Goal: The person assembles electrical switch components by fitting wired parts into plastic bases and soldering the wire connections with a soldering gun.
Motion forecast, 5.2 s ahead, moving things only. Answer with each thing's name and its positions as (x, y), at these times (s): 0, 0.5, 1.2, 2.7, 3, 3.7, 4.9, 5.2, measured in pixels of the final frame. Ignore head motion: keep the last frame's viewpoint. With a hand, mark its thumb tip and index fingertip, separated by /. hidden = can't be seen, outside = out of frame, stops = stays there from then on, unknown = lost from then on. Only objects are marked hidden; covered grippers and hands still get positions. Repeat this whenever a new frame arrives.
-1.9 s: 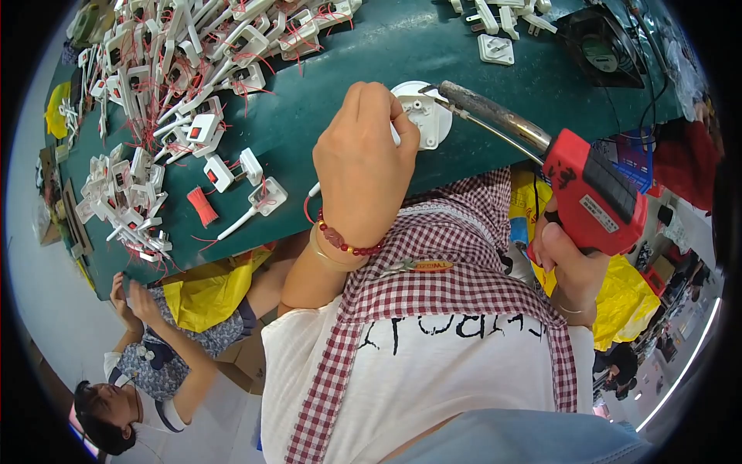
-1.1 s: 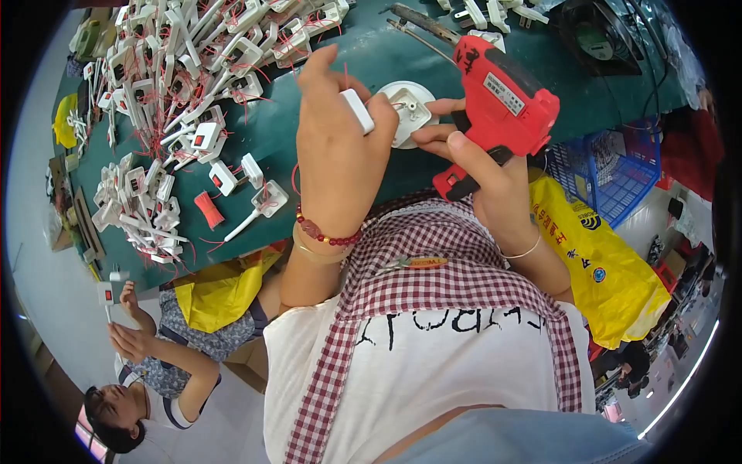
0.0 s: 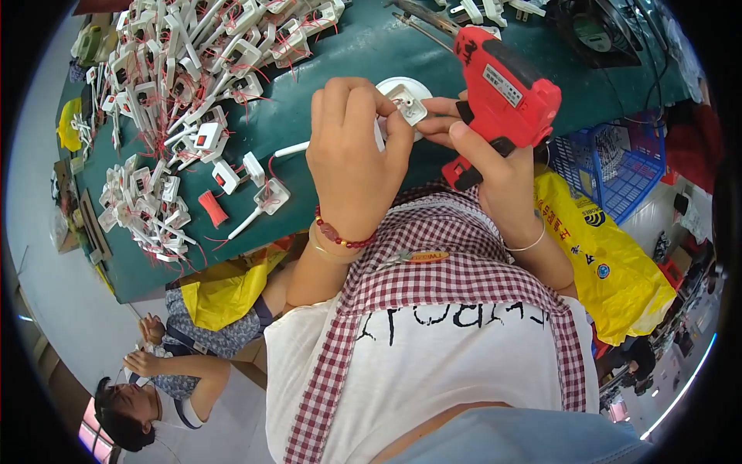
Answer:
red soldering gun: (496, 86) (567, 122) (586, 171) (578, 182) (579, 184) (602, 179) (626, 159) (635, 167)
white wired switch assembly with tube and plug base: (390, 116) (381, 118) (376, 120) hidden hidden (369, 123) (110, 190) (107, 223)
right hand: (459, 123)/(448, 95) (531, 157)/(530, 123) (562, 216)/(560, 181) (547, 235)/(550, 194) (548, 235)/(551, 199) (578, 225)/(576, 181) (603, 184)/(596, 153) (613, 189)/(604, 159)

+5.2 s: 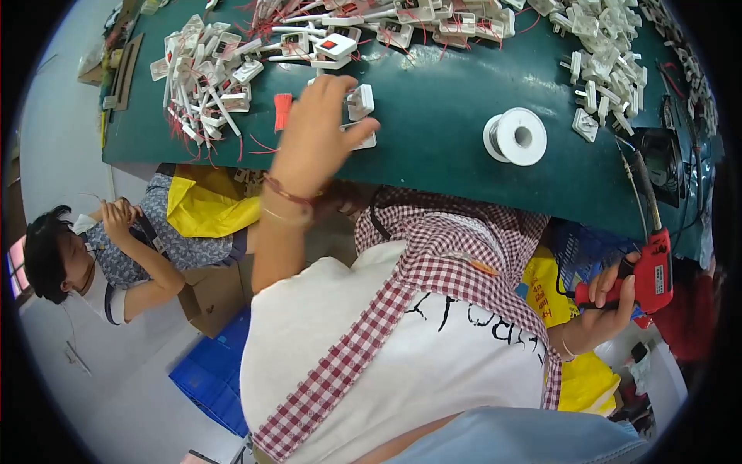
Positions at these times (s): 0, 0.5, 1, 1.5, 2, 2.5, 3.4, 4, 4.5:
red soldering gun: (652, 267) (652, 258) (647, 253) (638, 219) (558, 181) (502, 143) (583, 187) (571, 181) (567, 174)
white wired switch assembly with tube and plug base: (362, 130) (445, 145) (465, 131) (443, 145) (430, 163) (434, 144) (441, 149) stops
left hand: (360, 118)/(352, 86) (399, 121)/(414, 96) (466, 132)/(471, 96) (439, 188)/(425, 165) (402, 173)/(421, 151) (428, 155)/(431, 145) stops
right hand: (632, 275)/(632, 253) (628, 271)/(629, 243) (624, 265)/(622, 237) (613, 240)/(609, 206) (514, 204)/(509, 168) (465, 169)/(471, 130) (564, 226)/(562, 201) (557, 216)/(557, 201) (551, 217)/(551, 196)

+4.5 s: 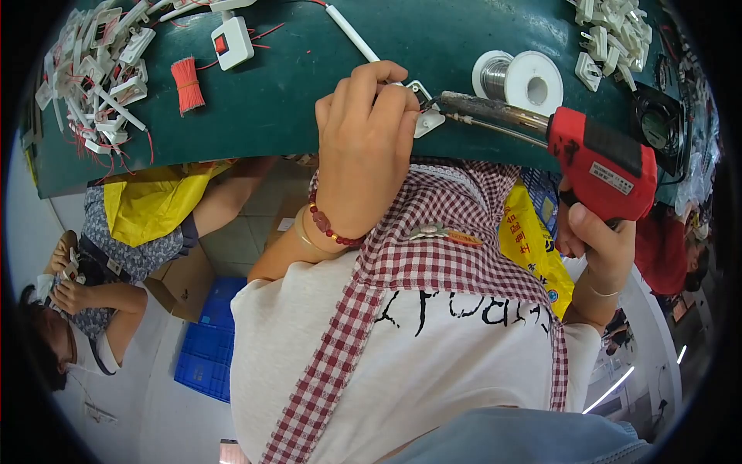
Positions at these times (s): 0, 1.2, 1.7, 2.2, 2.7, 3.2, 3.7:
red soldering gun: (591, 154) (600, 141) (597, 141) (596, 146) (596, 144) (612, 149) (597, 148)
right hand: (571, 209)/(567, 173) (589, 198)/(579, 170) (583, 202)/(575, 172) (584, 199)/(579, 177) (581, 204)/(577, 180) (597, 201)/(585, 172) (580, 210)/(573, 179)

